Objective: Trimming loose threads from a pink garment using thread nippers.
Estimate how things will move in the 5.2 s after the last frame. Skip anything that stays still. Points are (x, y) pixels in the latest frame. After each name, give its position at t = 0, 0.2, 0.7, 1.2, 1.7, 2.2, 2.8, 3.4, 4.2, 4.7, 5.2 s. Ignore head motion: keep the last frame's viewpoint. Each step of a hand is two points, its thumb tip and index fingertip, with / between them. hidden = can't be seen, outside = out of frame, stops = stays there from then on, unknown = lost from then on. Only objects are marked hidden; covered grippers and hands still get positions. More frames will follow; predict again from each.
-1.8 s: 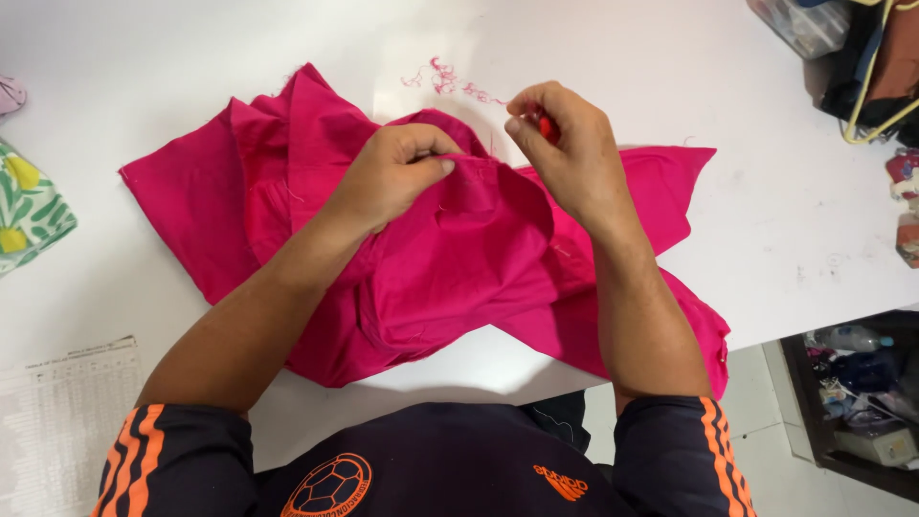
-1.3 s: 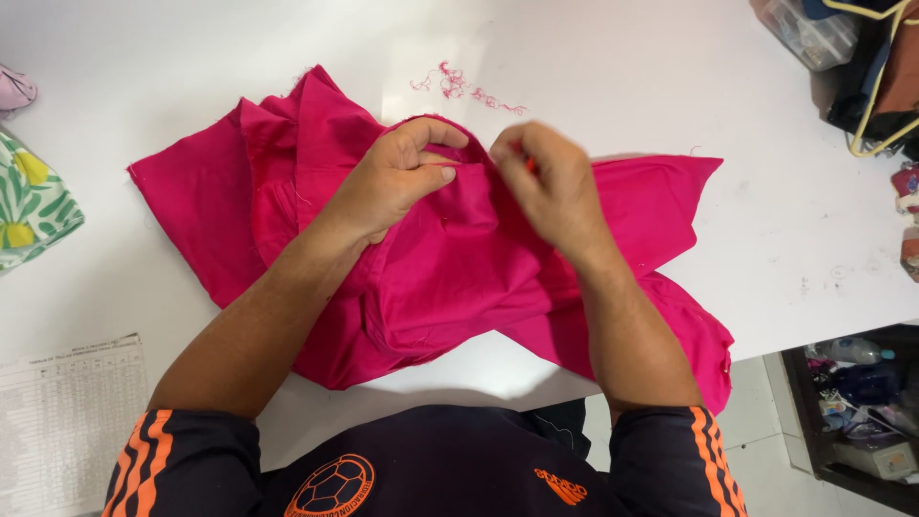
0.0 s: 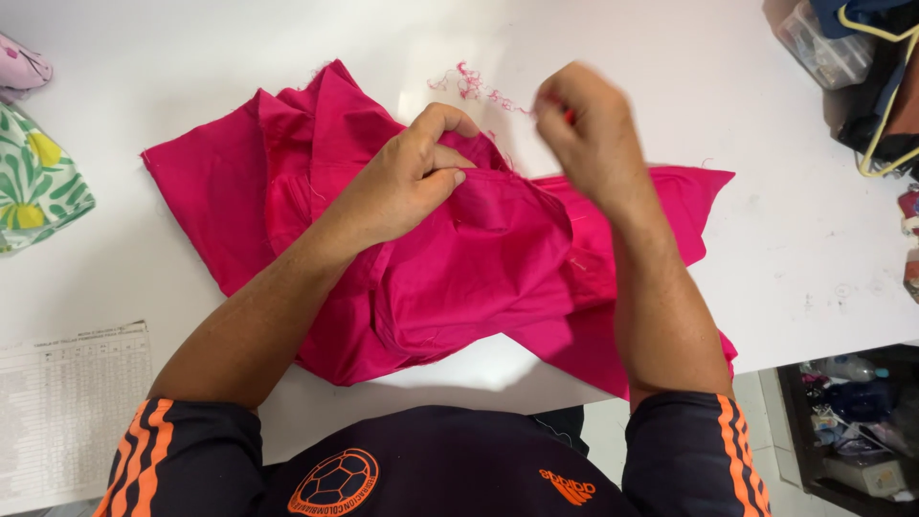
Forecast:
red thread nippers: (567, 113) (563, 128) (568, 124) (594, 93) (557, 153) (587, 142) (550, 156) (511, 170) (547, 136) (549, 135) hidden
left hand: (456, 171)/(473, 144) (455, 166)/(472, 139) (445, 169)/(463, 138) (448, 157)/(466, 136) (403, 187)/(428, 156) (421, 163)/(435, 170) (428, 169)/(437, 177) (441, 165)/(456, 169) (420, 132)/(434, 154) (358, 132)/(377, 145) (355, 126)/(360, 153)
right hand: (547, 107)/(539, 112) (529, 128)/(516, 129) (542, 114)/(537, 126) (554, 75)/(551, 76) (515, 146)/(524, 166) (551, 123)/(550, 137) (499, 129)/(493, 133) (475, 152)/(470, 160) (539, 132)/(528, 133) (543, 132)/(536, 140) (566, 66)/(594, 103)

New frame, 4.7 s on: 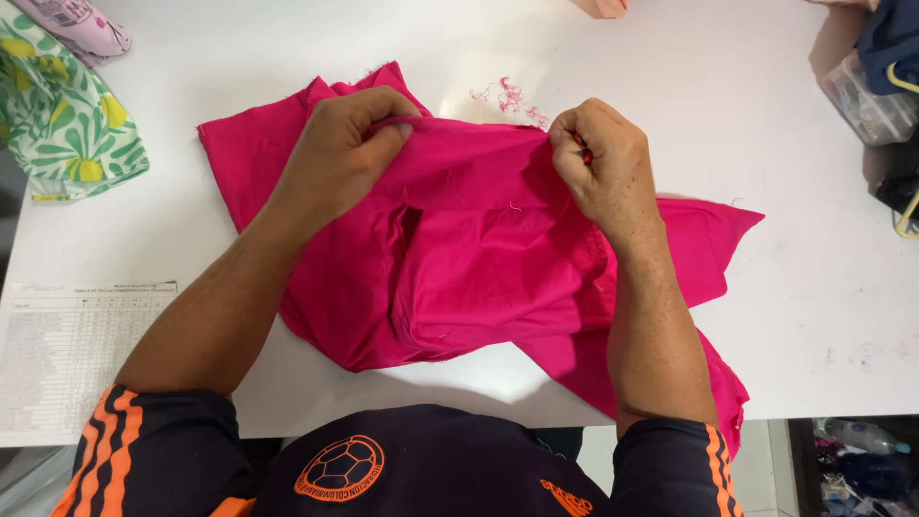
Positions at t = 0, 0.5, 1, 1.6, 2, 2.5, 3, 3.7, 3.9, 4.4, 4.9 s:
red thread nippers: (584, 152) hidden hidden (489, 162) (563, 140) (636, 118) (636, 72) (585, 172) (574, 168) (564, 159) (608, 182)
left hand: (406, 125)/(421, 139) (404, 119)/(405, 144) (402, 132)/(392, 159) (410, 134)/(390, 171) (410, 138)/(374, 171) (392, 127)/(364, 159) (567, 119)/(569, 100) (561, 72)/(557, 94) (564, 78)/(556, 103) (570, 75)/(567, 93) (544, 41)/(542, 68)
right hand: (579, 149)/(572, 155) (609, 90)/(632, 128) (553, 83)/(549, 90) (447, 130)/(438, 144) (588, 59)/(586, 78) (649, 41)/(640, 71) (585, 39)/(597, 75) (575, 186)/(569, 152) (559, 180)/(550, 146) (554, 164)/(540, 149) (591, 195)/(593, 163)

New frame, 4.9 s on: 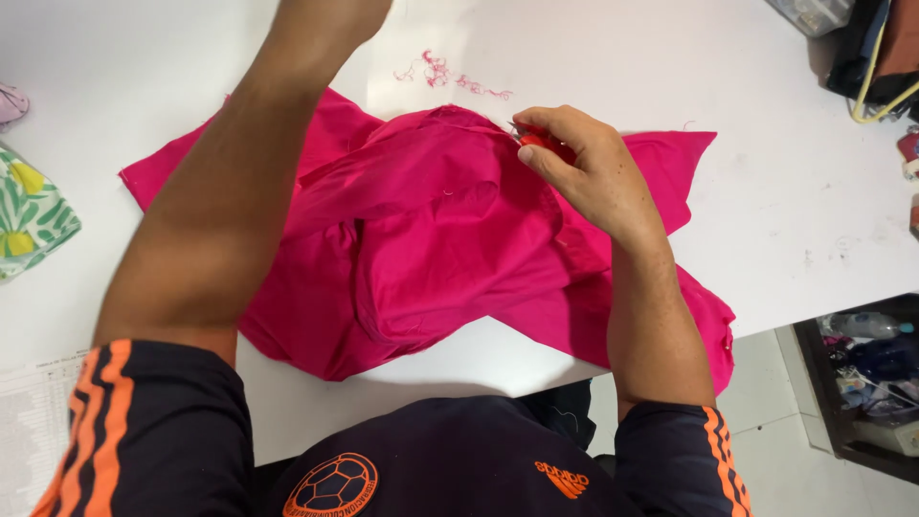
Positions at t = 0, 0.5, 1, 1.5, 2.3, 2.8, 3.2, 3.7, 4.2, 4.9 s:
pink garment: (422, 233) (432, 233) (436, 231) (428, 232) (407, 239) (395, 246) (391, 247) (401, 246) (401, 246) (427, 239)
red thread nippers: (537, 139) (538, 158) (522, 135) (507, 122) (472, 144) (372, 130) (344, 127) (362, 113) (549, 133) (542, 169)
left hand: (437, 8)/(446, 36) (472, 104)/(451, 121) (483, 74)/(467, 97) (486, 58)/(479, 87) (339, 163)/(340, 174) (320, 139)/(330, 148) (322, 129)/(326, 136) (321, 119)/(330, 126) (441, 75)/(417, 93) (418, 166)/(429, 171)
right hand: (523, 157)/(519, 123) (528, 166)/(516, 140) (509, 143)/(498, 131) (492, 130)/(482, 124) (461, 154)/(444, 129) (372, 144)/(360, 142) (344, 134)/(340, 149) (366, 125)/(347, 124) (522, 141)/(517, 136) (509, 177)/(517, 187)

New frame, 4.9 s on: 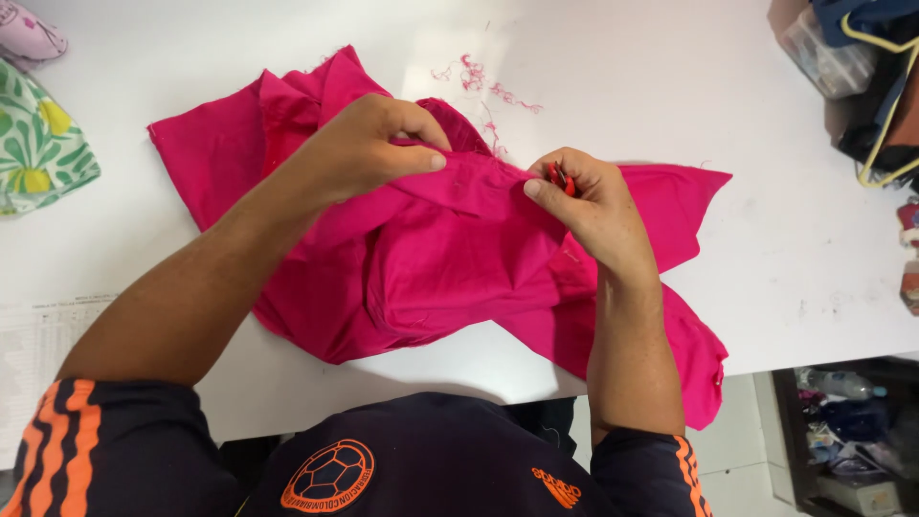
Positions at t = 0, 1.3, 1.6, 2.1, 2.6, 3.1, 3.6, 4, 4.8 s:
red thread nippers: (561, 180) (517, 154) (504, 149) (573, 70) (536, 171) (544, 138) (509, 116) (533, 174) (591, 191)
left hand: (441, 159)/(451, 166) (429, 163)/(456, 168) (432, 166)/(451, 172) (432, 159)/(440, 172) (461, 188)/(471, 188) (463, 205)/(463, 219) (464, 214)/(462, 225) (446, 195)/(452, 201) (489, 203)/(490, 212)
right hand: (528, 183)/(534, 194) (496, 154)/(464, 136) (486, 156)/(471, 155) (556, 59)/(567, 69) (506, 183)/(502, 174) (503, 134)/(508, 151) (468, 116)/(494, 136) (502, 196)/(498, 174) (550, 201)/(551, 185)

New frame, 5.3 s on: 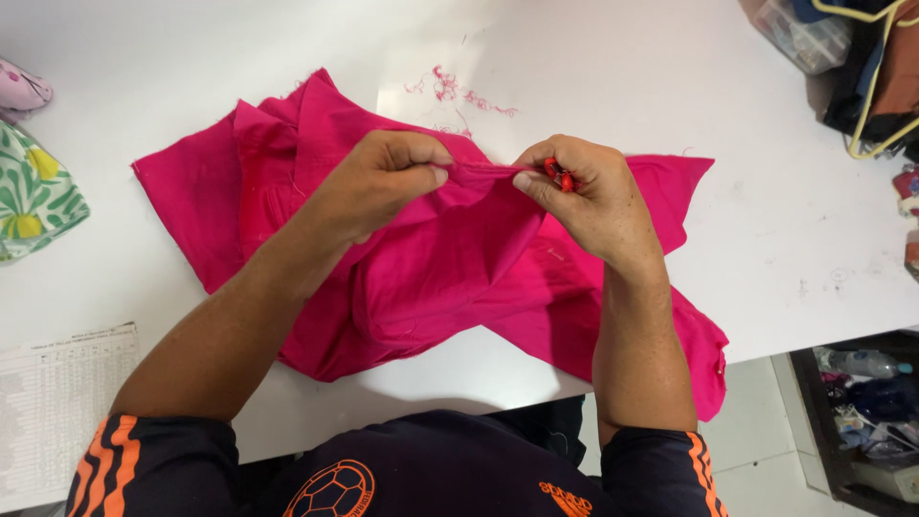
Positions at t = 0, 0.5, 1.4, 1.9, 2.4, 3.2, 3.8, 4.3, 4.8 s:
pink garment: (425, 241) (413, 239) (414, 244) (406, 224) (412, 211) (409, 219) (410, 221) stops
red thread nippers: (560, 175) (540, 172) (522, 162) (509, 132) (507, 122) (503, 130) (509, 131) (500, 164) (490, 169)
left hand: (442, 179)/(459, 173) (416, 111)/(434, 155) (451, 180)/(455, 169) (436, 153)/(440, 152) (446, 146)/(445, 140) (437, 146)/(444, 151) (449, 149)/(451, 144) (454, 149)/(458, 150) (455, 149)/(466, 149)
right hand: (515, 182)/(512, 173) (496, 180)/(497, 180) (478, 181)/(480, 147) (471, 149)/(468, 146) (471, 132)/(469, 129) (472, 137)/(466, 132) (479, 135)/(476, 127) (475, 180)/(491, 157) (475, 178)/(475, 154)

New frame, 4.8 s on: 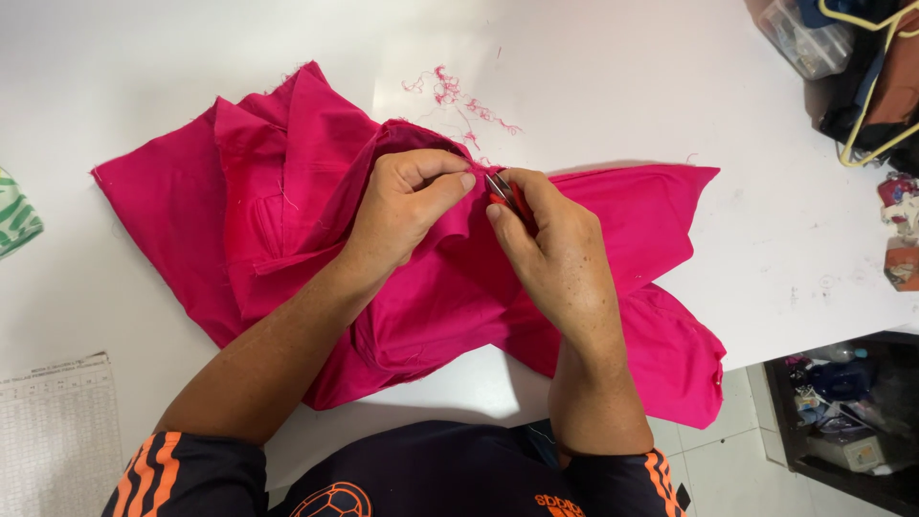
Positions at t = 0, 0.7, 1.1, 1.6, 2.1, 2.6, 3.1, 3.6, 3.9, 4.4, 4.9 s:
red thread nippers: (510, 201) (507, 201) (508, 203) (506, 202) (503, 204) (498, 203) (505, 199) (599, 180) (523, 213) (533, 206) (528, 199)
left hand: (471, 176)/(483, 178) (464, 178)/(477, 187) (465, 181)/(475, 189) (463, 179)/(473, 189) (462, 173)/(472, 186) (463, 180)/(472, 197) (474, 193)/(474, 216) (473, 203)/(473, 222) (468, 198)/(474, 215) (474, 212)/(485, 150) (469, 201)/(484, 195)
right hand: (494, 211)/(493, 184) (493, 212)/(491, 188) (494, 214)/(492, 190) (493, 213)/(492, 186) (487, 212)/(493, 190) (488, 211)/(498, 180) (493, 208)/(504, 173) (588, 173)/(600, 144) (503, 222)/(505, 181) (511, 213)/(512, 206) (508, 209)/(509, 188)

